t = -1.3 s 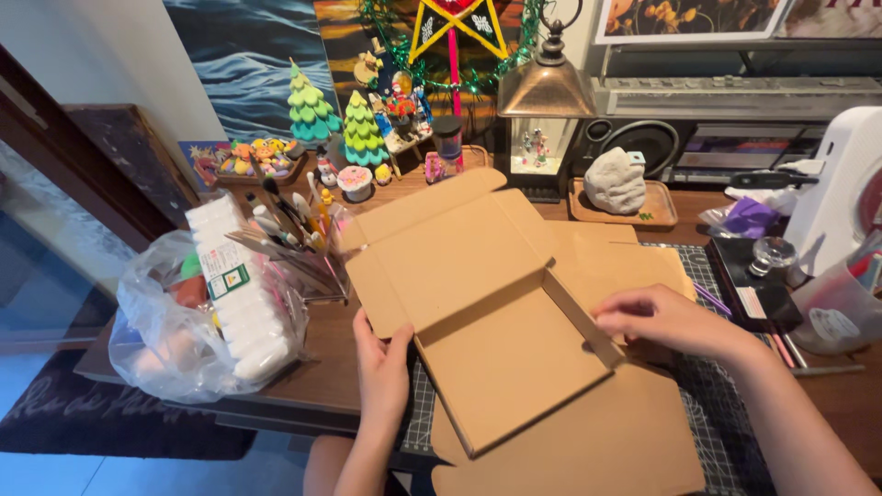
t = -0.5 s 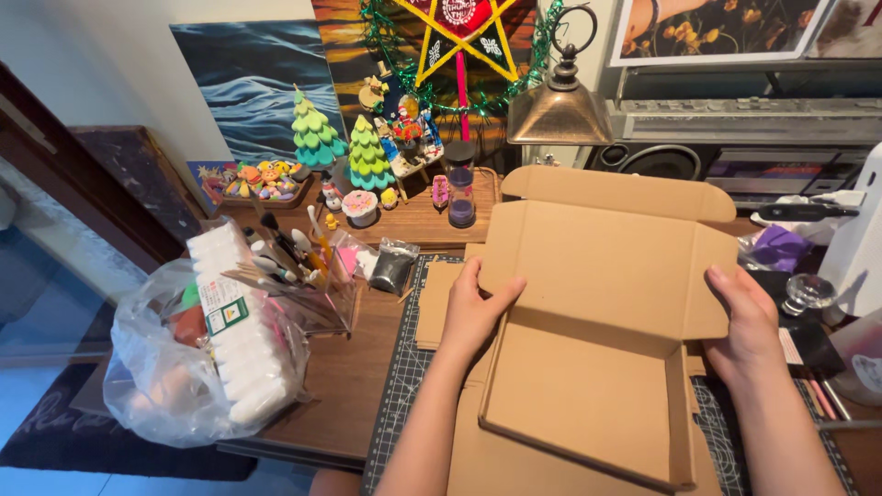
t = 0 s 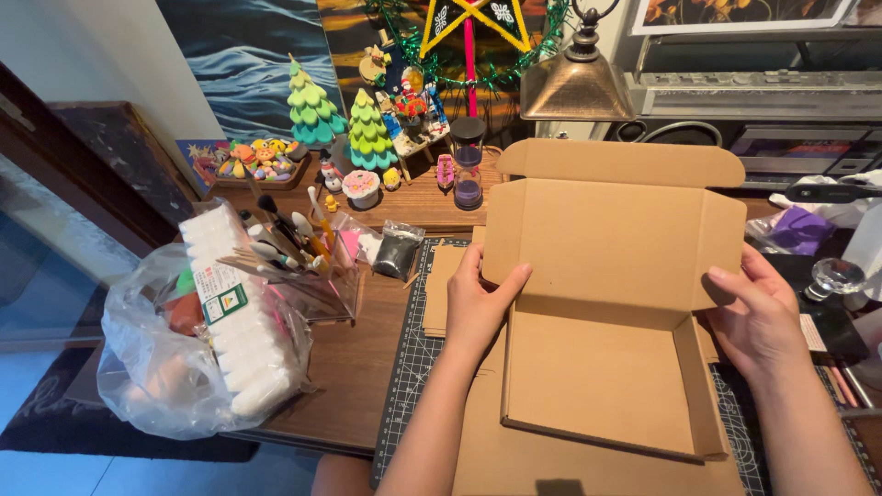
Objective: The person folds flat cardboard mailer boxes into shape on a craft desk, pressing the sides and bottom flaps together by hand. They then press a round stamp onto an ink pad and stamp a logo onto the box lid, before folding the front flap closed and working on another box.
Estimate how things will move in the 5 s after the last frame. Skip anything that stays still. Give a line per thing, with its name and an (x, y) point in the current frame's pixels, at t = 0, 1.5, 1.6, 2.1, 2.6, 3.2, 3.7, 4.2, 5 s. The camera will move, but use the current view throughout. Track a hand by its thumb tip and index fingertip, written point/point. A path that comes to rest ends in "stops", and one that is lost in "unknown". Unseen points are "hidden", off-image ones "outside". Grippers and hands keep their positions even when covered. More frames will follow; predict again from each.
folded cardboard mailer box: (606, 303) (610, 283) (609, 283) (624, 268) (616, 274) (616, 267) (610, 266) (611, 270) (613, 319)
left hand: (527, 268)/(509, 252) (518, 256)/(520, 233) (517, 254)/(518, 235) (537, 274)/(532, 243) (545, 276)/(523, 236) (524, 261)/(523, 243) (523, 257)/(516, 225) (527, 266)/(522, 233) (502, 281)/(517, 280)
right hand: (718, 273)/(713, 234) (749, 251)/(714, 226) (730, 260)/(710, 229) (711, 262)/(705, 227) (701, 270)/(698, 232) (700, 267)/(694, 231) (695, 268)/(687, 232) (691, 274)/(683, 258) (705, 282)/(683, 279)

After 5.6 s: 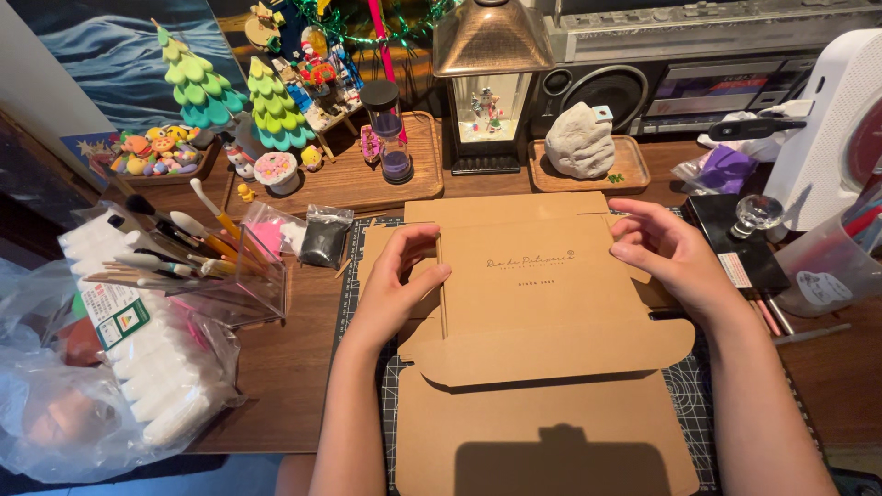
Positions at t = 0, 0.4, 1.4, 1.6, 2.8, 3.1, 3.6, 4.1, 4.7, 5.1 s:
folded cardboard mailer box: (537, 292) (536, 292) (537, 294) (536, 294) (529, 303) (491, 274) (619, 279) outside outside outside
left hand: (449, 270)/(438, 230) (450, 274)/(439, 232) (448, 287)/(455, 240) (449, 287)/(454, 239) (440, 307)/(412, 210) (395, 292)/(366, 214) (521, 347)/(455, 223) outside (508, 284)/(511, 237) (459, 310)/(460, 283)
right hand: (617, 254)/(611, 207) (615, 257)/(608, 210) (621, 281)/(604, 216) (620, 281)/(603, 216) (637, 276)/(630, 209) (723, 301)/(667, 264) (677, 366)/(646, 327) outside outside outside

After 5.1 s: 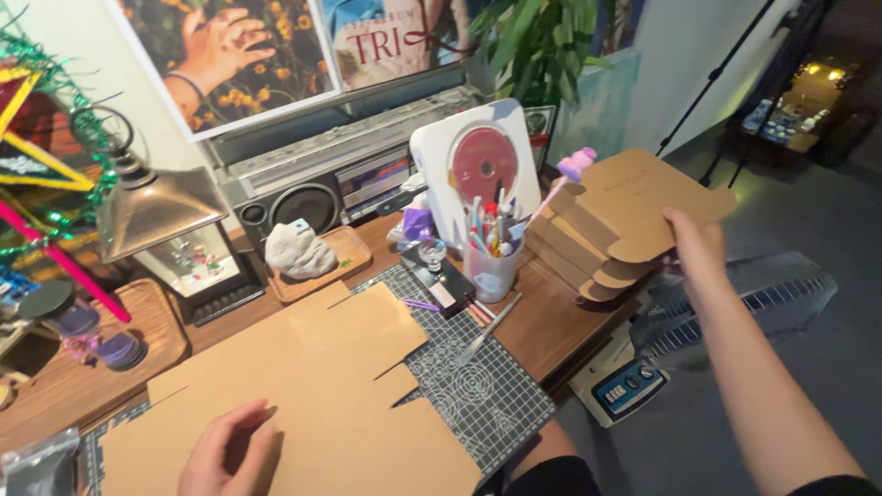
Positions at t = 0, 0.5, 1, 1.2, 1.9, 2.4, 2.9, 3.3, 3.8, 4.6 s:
left hand: (273, 433)/(263, 408) (269, 439)/(262, 417) (226, 423)/(209, 405) (218, 392)/(166, 369) (169, 379)/(132, 364) (182, 383)/(154, 371) (191, 394)/(147, 378) outside/(150, 394) outside/(159, 369) outside/(161, 383)
right hand: (670, 209)/(665, 220) (672, 217)/(671, 227) (411, 359)/(404, 331) (305, 336)/(300, 309) (381, 238)/(370, 241) (368, 260)/(365, 260) (373, 285)/(355, 263) (448, 331)/(377, 267) (445, 324)/(370, 262) (433, 340)/(372, 268)

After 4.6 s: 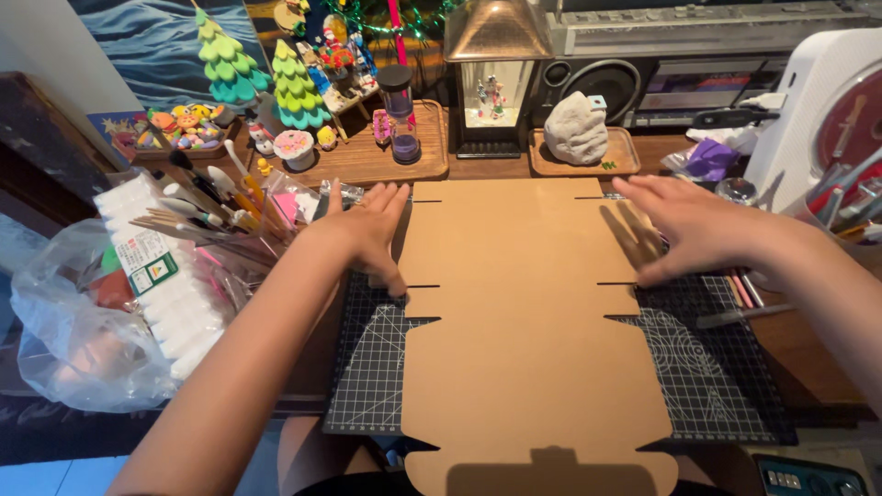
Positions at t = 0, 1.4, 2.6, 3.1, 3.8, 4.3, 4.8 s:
black stamp with crystal knob: (728, 193) (686, 204) (851, 290) outside (606, 306) (550, 370) (545, 411)
black plastic stamp cover: hidden (683, 230) (654, 262) (715, 240) (705, 299) stops
left hand: (398, 297)/(400, 184) (444, 246)/(420, 207) (643, 240)/(654, 248) (699, 229)/(696, 232) (373, 273)/(375, 256) (361, 316)/(361, 302) (367, 323)/(369, 310)
right hand: (639, 283)/(616, 178) (684, 198)/(678, 166) outside outside (626, 301)/(601, 260) (566, 378)/(530, 336) (562, 414)/(523, 380)

